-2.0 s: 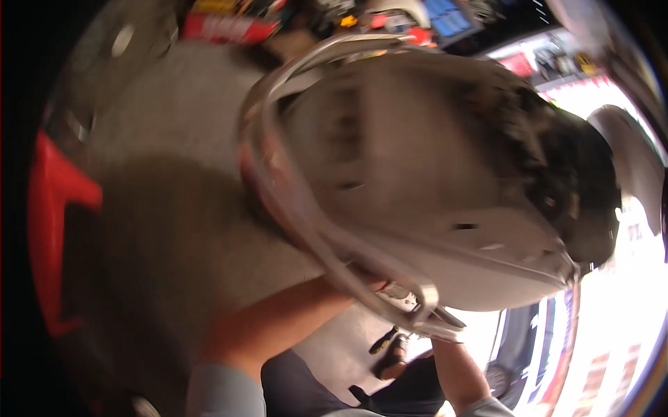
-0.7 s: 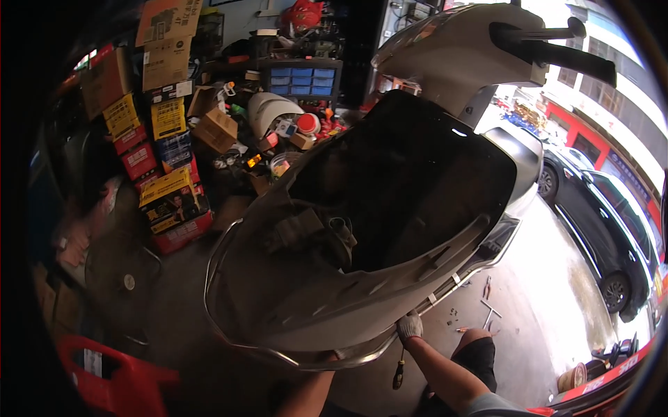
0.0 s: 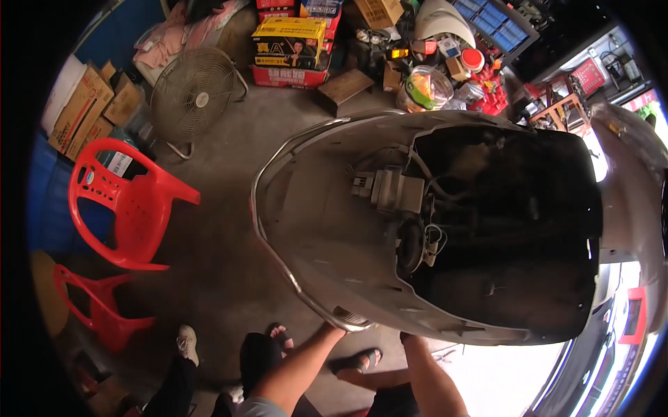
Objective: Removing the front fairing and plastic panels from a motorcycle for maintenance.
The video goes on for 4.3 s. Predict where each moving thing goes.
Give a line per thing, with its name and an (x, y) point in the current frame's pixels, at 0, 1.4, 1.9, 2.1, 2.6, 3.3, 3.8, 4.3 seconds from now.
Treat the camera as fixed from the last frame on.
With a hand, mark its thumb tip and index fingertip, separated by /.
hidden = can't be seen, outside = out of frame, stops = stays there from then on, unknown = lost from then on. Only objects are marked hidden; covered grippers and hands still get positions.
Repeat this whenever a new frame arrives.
long screwdriver with black and yellow handle: hidden (335, 368) (219, 360) (195, 311) hidden hidden (283, 17) hidden
silver scooter handlebar assembly with mirrors: (631, 177) (631, 177) (631, 177) (631, 177) (631, 177) (631, 177) (641, 157) hidden
left hand: (373, 311)/(378, 300) (146, 244)/(152, 241) (184, 104)/(184, 108) (221, 57)/(223, 63) (349, 48)/(351, 57) (576, 138)/(588, 149) (589, 138)/(583, 147) (591, 57)/(572, 57)
right hand: (411, 302)/(412, 300) (326, 379)/(326, 378) (247, 335)/(247, 335) (205, 297)/(209, 298) (177, 203)/(183, 212) (236, 117)/(230, 122) (282, 49)/(276, 51) (277, 87)/(269, 96)

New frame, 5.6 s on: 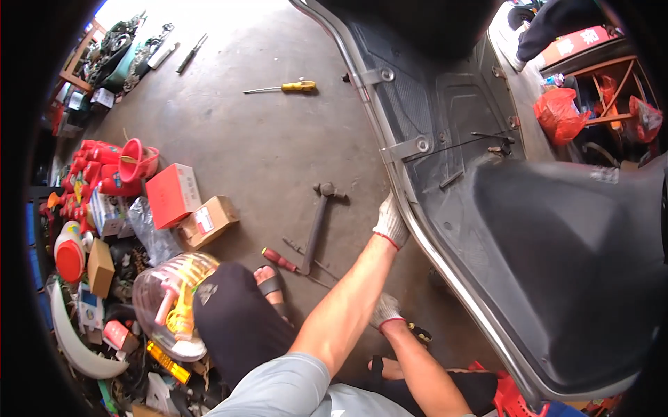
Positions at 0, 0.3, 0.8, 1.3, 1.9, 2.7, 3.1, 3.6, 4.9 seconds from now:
long screwdriver with black and yellow handle: (405, 324) (384, 316) stops
left hand: (397, 184)/(409, 185) (409, 189)/(421, 188) (420, 191)/(433, 185) (421, 195)/(430, 186) (434, 198)/(435, 187) (431, 208)/(426, 198) (433, 209)/(425, 198) (430, 216)/(425, 206) (427, 209)/(431, 201)
right hand: (362, 302)/(364, 301) (356, 296)/(356, 293) (435, 294)/(435, 287) (469, 304)/(464, 296) (450, 309)/(447, 302) (507, 138)/(507, 132) (500, 128)/(501, 126) (494, 127)/(495, 124) (425, 269)/(418, 262)

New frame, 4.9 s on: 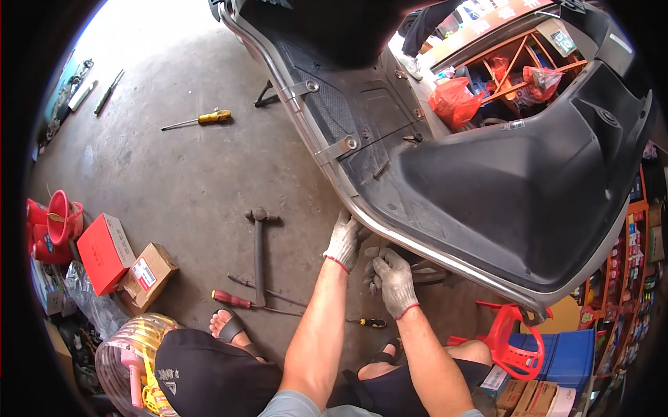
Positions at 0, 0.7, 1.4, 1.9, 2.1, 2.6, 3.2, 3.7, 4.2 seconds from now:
right hand: (377, 260)/(368, 256) (376, 246)/(371, 246) (368, 246)/(363, 244) (378, 244)/(373, 240) (380, 245)/(376, 239) (378, 238)/(375, 236) (377, 239)/(372, 241) (377, 237)/(373, 242) (374, 236)/(369, 234)

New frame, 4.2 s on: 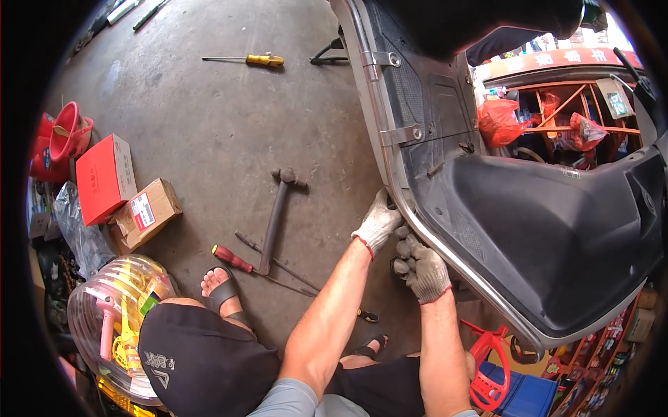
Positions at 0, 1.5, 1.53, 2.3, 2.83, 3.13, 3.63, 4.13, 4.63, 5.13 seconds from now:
long screwdriver with black and yellow handle: (358, 313) (358, 313) (358, 313) (358, 313) (339, 305) (346, 311) (324, 249) (322, 221) (328, 223) (323, 218)
thin dark metal pick tool: hidden (346, 286) (348, 286) (357, 273) stops
left hand: (412, 202)/(397, 189) (389, 210)/(385, 203) (389, 217)/(385, 210) (272, 193)/(268, 175) (249, 255)/(247, 243) (273, 256)/(269, 240) (289, 271)/(284, 252) (247, 256)/(238, 235) (254, 257)/(244, 237) (244, 244)/(234, 225)
right hand: (410, 234)/(406, 231) (338, 295)/(340, 291) (338, 293)/(340, 289) (341, 274)/(342, 265) (308, 291)/(309, 286) (318, 286)/(320, 279) (334, 204)/(324, 206) (356, 181)/(351, 177) stops

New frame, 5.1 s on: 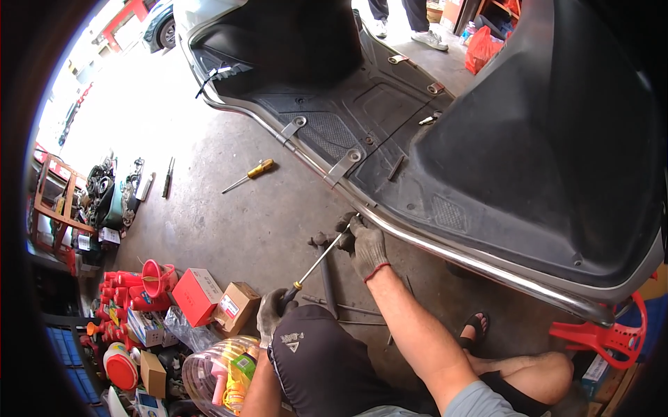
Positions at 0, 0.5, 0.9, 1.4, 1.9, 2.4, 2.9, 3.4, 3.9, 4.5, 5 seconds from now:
left hand: (294, 303)/(285, 292) (292, 294)/(299, 300) (278, 300)/(287, 302) (285, 308)/(286, 303) (268, 308)/(273, 305) (280, 308)/(277, 299) (286, 310)/(277, 299) (293, 312)/(281, 299) (286, 314)/(278, 302) (286, 313)/(283, 303) (279, 308)/(281, 304)
right hand: (352, 217)/(345, 218) (341, 233)/(333, 235) (340, 233)/(331, 237) (337, 232)/(332, 235) (338, 230)/(335, 235) stops

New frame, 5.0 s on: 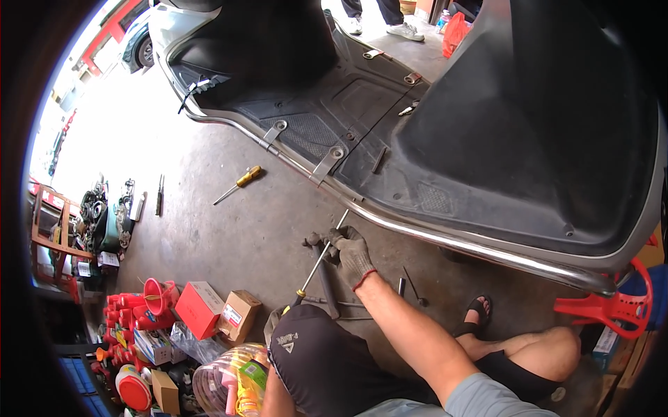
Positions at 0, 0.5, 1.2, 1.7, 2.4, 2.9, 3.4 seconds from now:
long screwdriver with black and yellow handle: (311, 274) (333, 288) (372, 270) (383, 281) (404, 330) stops
left hand: (280, 312)/(282, 308) (286, 308)/(285, 303) (304, 275)/(308, 269) (312, 242)/(316, 237) (308, 219)/(310, 213) (365, 232)/(359, 229) (368, 192)/(375, 176)
right hand: (330, 230)/(330, 233) (344, 267)/(340, 280) (393, 277)/(393, 279) (392, 285)/(396, 294) (412, 302)/(410, 307) (442, 238)/(443, 227) (475, 239)/(472, 236)

